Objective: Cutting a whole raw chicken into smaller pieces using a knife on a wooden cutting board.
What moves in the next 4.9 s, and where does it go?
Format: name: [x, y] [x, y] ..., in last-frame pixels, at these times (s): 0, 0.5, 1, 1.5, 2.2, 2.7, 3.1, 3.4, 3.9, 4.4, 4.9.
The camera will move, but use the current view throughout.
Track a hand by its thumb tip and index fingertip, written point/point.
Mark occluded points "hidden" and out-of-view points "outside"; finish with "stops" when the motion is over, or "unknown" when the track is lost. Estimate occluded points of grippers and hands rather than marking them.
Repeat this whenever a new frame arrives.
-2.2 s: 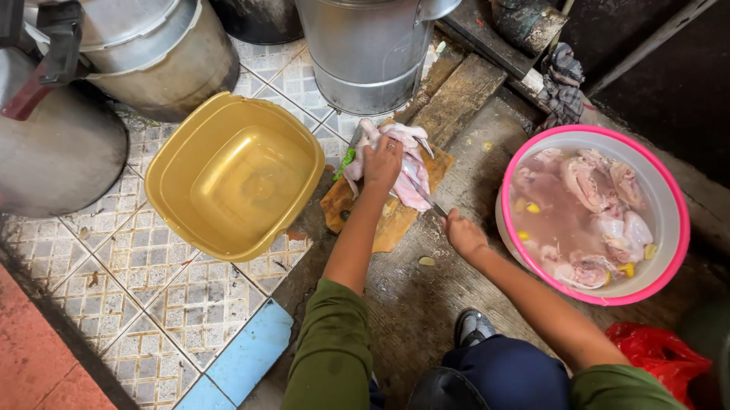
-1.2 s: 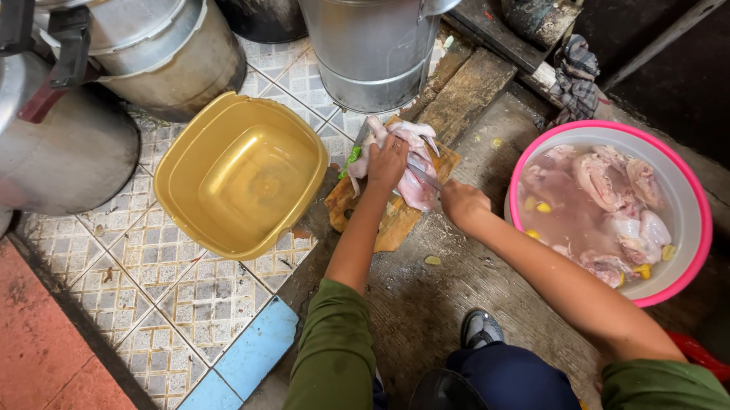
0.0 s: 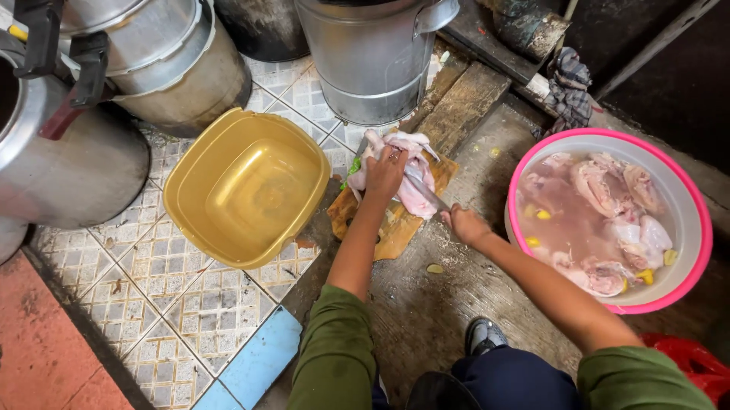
red-handled kitchen knife: [439, 204] [436, 190] [443, 208] [457, 226] [445, 197] [440, 206] [432, 199] [427, 189] [423, 189] [411, 180] [414, 182]
raw chicken: [401, 171] [401, 168] [402, 171] [402, 170] [411, 181] [412, 181] [412, 180] [410, 178] [410, 178] [405, 179] [406, 189]
left hand: [400, 163]/[406, 157] [399, 163]/[406, 157] [403, 162]/[408, 160] [399, 162]/[403, 160] [394, 192]/[393, 173] [394, 187]/[393, 168] [394, 184]/[394, 167] [393, 184]/[391, 167] [394, 183]/[393, 166] [398, 190]/[397, 168] [388, 198]/[391, 175]
right hand: [437, 216]/[452, 220] [452, 201]/[458, 202] [445, 215]/[457, 218] [461, 236]/[474, 237] [449, 209]/[459, 213] [445, 218]/[455, 222] [442, 211]/[446, 213] [441, 191]/[443, 194] [437, 197]/[439, 200] [416, 186]/[423, 191] [414, 186]/[422, 193]

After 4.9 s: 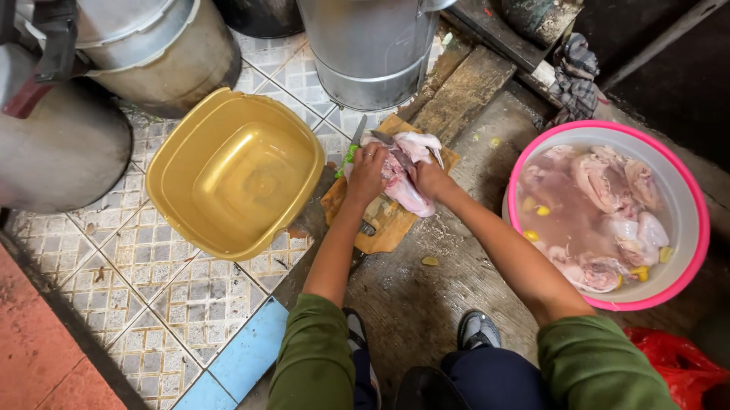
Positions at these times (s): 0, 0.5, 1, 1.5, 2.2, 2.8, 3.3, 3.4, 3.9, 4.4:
red-handled kitchen knife: [408, 165] [409, 171] [412, 173] [419, 175] [438, 176] [423, 167] [437, 184] [436, 183] [436, 174] [427, 162]
raw chicken: [400, 172] [401, 168] [401, 174] [400, 172] [408, 160] [401, 155] [408, 158] stops
left hand: [381, 181]/[385, 157] [393, 180]/[395, 159] [387, 174]/[394, 165] [393, 166]/[402, 157] [400, 154]/[412, 142] [392, 161]/[404, 142] stops
right hand: [409, 169]/[417, 176] [417, 182]/[423, 181] [409, 176]/[420, 186] [422, 190]/[429, 191] [455, 182]/[462, 187] [439, 171]/[437, 160] [444, 197]/[455, 204] [446, 197]/[458, 202] [455, 183]/[460, 188] [446, 173]/[447, 175]

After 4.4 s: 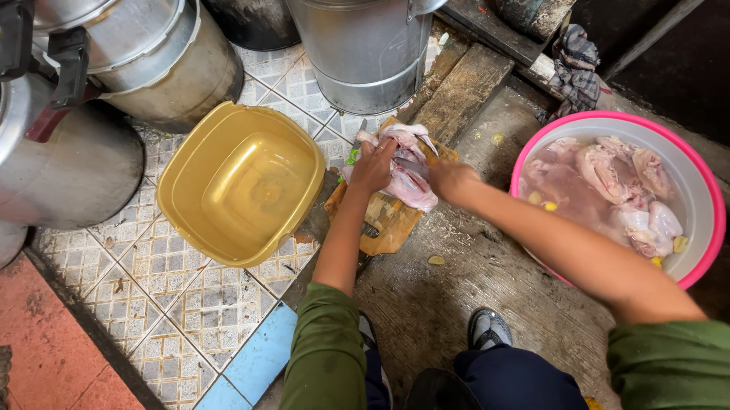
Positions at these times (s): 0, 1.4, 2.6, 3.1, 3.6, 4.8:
red-handled kitchen knife: [422, 170] [435, 195] [414, 179] [415, 167] [402, 177] [421, 191]
raw chicken: [401, 165] [402, 177] [401, 175] [402, 173] [399, 173] [402, 182]
left hand: [383, 174]/[394, 146] [382, 184]/[379, 165] [393, 184]/[391, 163] [375, 192]/[376, 168] [377, 189]/[376, 171] [368, 197]/[380, 174]
right hand: [441, 180]/[443, 182] [437, 206]/[450, 209] [412, 187]/[424, 191] [415, 178]/[423, 185] [401, 189]/[409, 188] [421, 207]/[433, 206]

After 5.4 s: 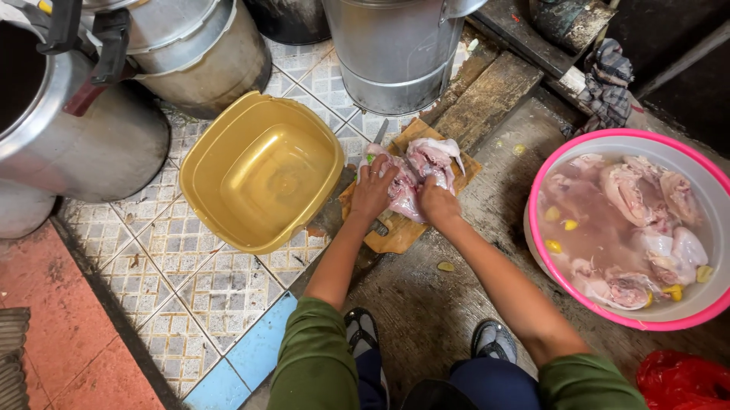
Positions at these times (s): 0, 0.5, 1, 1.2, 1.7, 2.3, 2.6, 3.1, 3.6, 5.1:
red-handled kitchen knife: [417, 179] [440, 197] [473, 234] [469, 227] [461, 208] [451, 197] [433, 173] [441, 179] [474, 220] [457, 212]
raw chicken: [413, 175] [427, 179] [429, 175] stops
left hand: [382, 194]/[396, 172] [402, 169]/[406, 161] [401, 167]/[403, 157] [408, 191]/[403, 165] [421, 170]/[436, 159] [409, 163]/[437, 154] [409, 163]/[439, 153] [410, 175]/[444, 149] [407, 184]/[409, 159] [423, 180]/[404, 149]
right hand: [417, 190]/[425, 193] [450, 216]/[453, 215] [480, 260]/[487, 262] [479, 248]/[490, 254] [468, 227]/[476, 234] [454, 216]/[460, 218] [440, 184]/[442, 186] [445, 197]/[448, 200] [480, 239]/[492, 237] [469, 232]/[474, 233]

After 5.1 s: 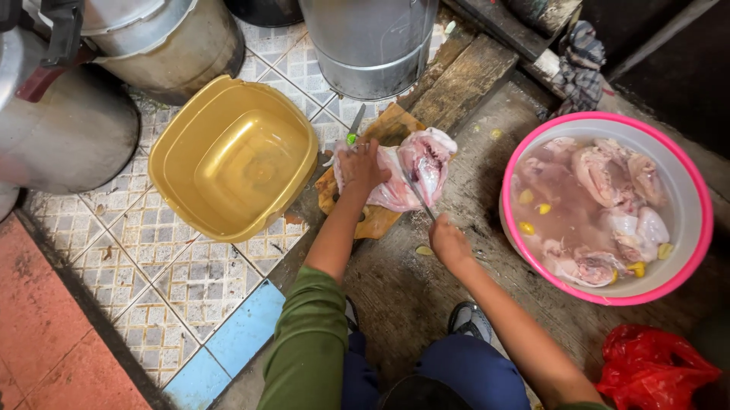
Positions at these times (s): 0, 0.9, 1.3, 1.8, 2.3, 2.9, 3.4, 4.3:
red-handled kitchen knife: [425, 206] [419, 198] [418, 190] [402, 169] [427, 200] [432, 184] [411, 168] [401, 101]
raw chicken: [401, 172] [400, 175] [404, 176] [401, 174] [398, 172] [393, 171] [393, 173] [382, 171]
left hand: [392, 174]/[373, 143] [399, 162]/[381, 151] [396, 154]/[391, 151] [396, 151]/[400, 151] [384, 136]/[386, 133] [382, 139]/[383, 135] [382, 153]/[367, 137] [378, 162]/[365, 144]
right hand: [437, 227]/[442, 228] [435, 233]/[428, 209] [431, 229]/[422, 207] [409, 197]/[395, 169] [447, 248]/[434, 219] [448, 212]/[452, 183] [428, 190]/[432, 176] [421, 124]/[429, 113]

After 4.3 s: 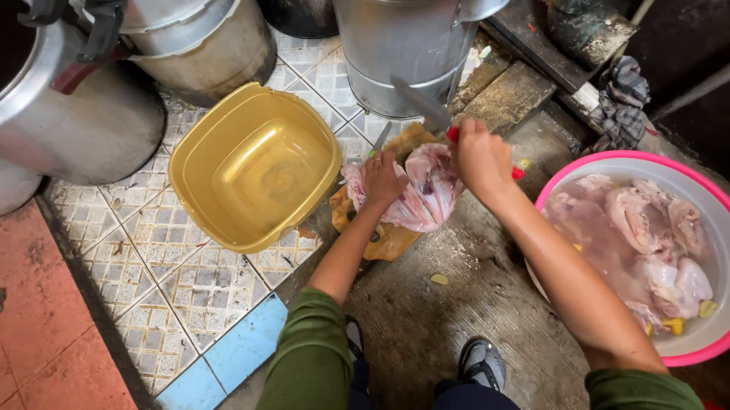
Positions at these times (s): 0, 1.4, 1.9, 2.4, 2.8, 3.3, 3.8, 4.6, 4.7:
red-handled kitchen knife: [447, 126] [443, 206] [490, 272] [503, 261] stops
left hand: [405, 179]/[394, 160] [414, 197]/[425, 162] [414, 193]/[419, 169] [438, 235]/[422, 190] [431, 233]/[417, 195] [431, 228]/[429, 214] [421, 234]/[416, 217] [406, 244]/[397, 238] [419, 235]/[408, 224]
right hand: [455, 146]/[465, 136] [437, 223]/[443, 228] [489, 288]/[499, 291] [456, 245]/[465, 219] [431, 184]/[449, 141] [441, 230]/[424, 193] [433, 211]/[430, 208] [419, 190]/[431, 192] [419, 189]/[430, 193]

